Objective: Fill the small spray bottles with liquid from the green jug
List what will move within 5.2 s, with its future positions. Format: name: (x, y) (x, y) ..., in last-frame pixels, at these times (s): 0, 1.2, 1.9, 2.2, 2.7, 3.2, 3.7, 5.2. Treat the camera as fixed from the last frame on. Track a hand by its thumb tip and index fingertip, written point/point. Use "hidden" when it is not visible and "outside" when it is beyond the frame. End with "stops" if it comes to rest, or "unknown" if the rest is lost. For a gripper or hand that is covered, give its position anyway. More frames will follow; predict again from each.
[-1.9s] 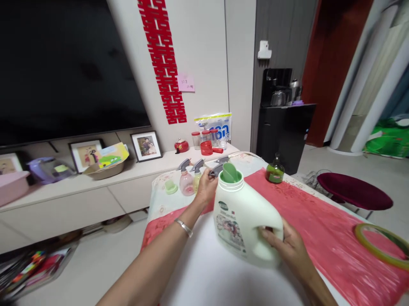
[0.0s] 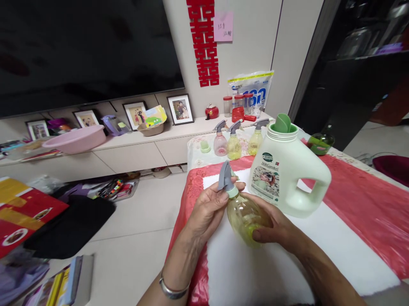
translucent yellow spray bottle body: (248, 220) (245, 211) (269, 239) (265, 231) (247, 204) (229, 193) (237, 197) (237, 196)
grey trigger spray head with tube: (227, 179) (211, 174) (213, 172) (210, 175) stops
left hand: (232, 194)/(236, 179) (224, 180)/(216, 171) (215, 170)/(215, 170) (217, 178)/(214, 180) (233, 208)/(239, 191) (241, 203)/(225, 181) (246, 212)/(232, 185) (246, 212)/(231, 184)
right hand: (253, 232)/(236, 193) (241, 227)/(244, 188) (295, 263)/(254, 213) (287, 252)/(252, 206) (255, 221)/(250, 183) unknown

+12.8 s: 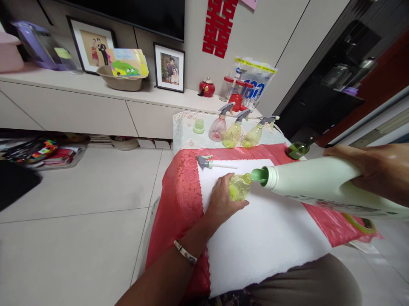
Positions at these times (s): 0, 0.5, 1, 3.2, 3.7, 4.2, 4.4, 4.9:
large pale green detergent jug: hidden hidden (333, 187) (300, 168) (302, 166) (300, 168) (308, 168) (311, 164)

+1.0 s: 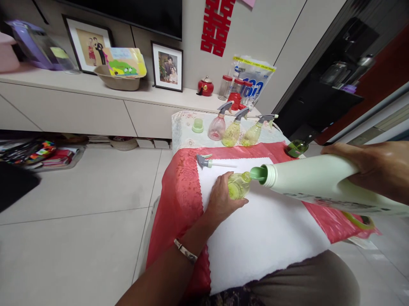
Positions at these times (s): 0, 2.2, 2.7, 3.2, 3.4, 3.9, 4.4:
large pale green detergent jug: (331, 184) (295, 165) (297, 163) (295, 166) (301, 166) (302, 161) (302, 161)
grey trigger spray head with tube: (204, 161) (204, 161) (204, 161) (204, 161) (204, 161) (205, 161) (199, 149)
right hand: (345, 181)/(324, 157) (298, 176)/(298, 173) (298, 176)/(299, 172) (297, 177)/(298, 174) (306, 184)/(306, 165) (334, 180)/(335, 168) (347, 185)/(350, 169)

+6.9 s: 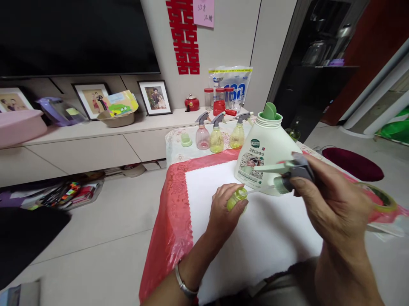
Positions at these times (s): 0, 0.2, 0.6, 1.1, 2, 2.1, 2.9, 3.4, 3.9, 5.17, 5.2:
grey trigger spray head with tube: hidden (247, 175) (237, 177) (233, 181) (238, 178) (238, 179) (239, 180) (238, 179) (237, 180) (242, 183) (242, 183)
left hand: (243, 199)/(244, 186) (242, 199)/(242, 185) (239, 198)/(238, 186) (239, 202)/(235, 185) (243, 204)/(232, 185) (243, 203)/(233, 185) (242, 205)/(233, 184) (239, 201)/(232, 180) (234, 200)/(231, 182) (233, 192)/(232, 186) (233, 192)/(232, 186)

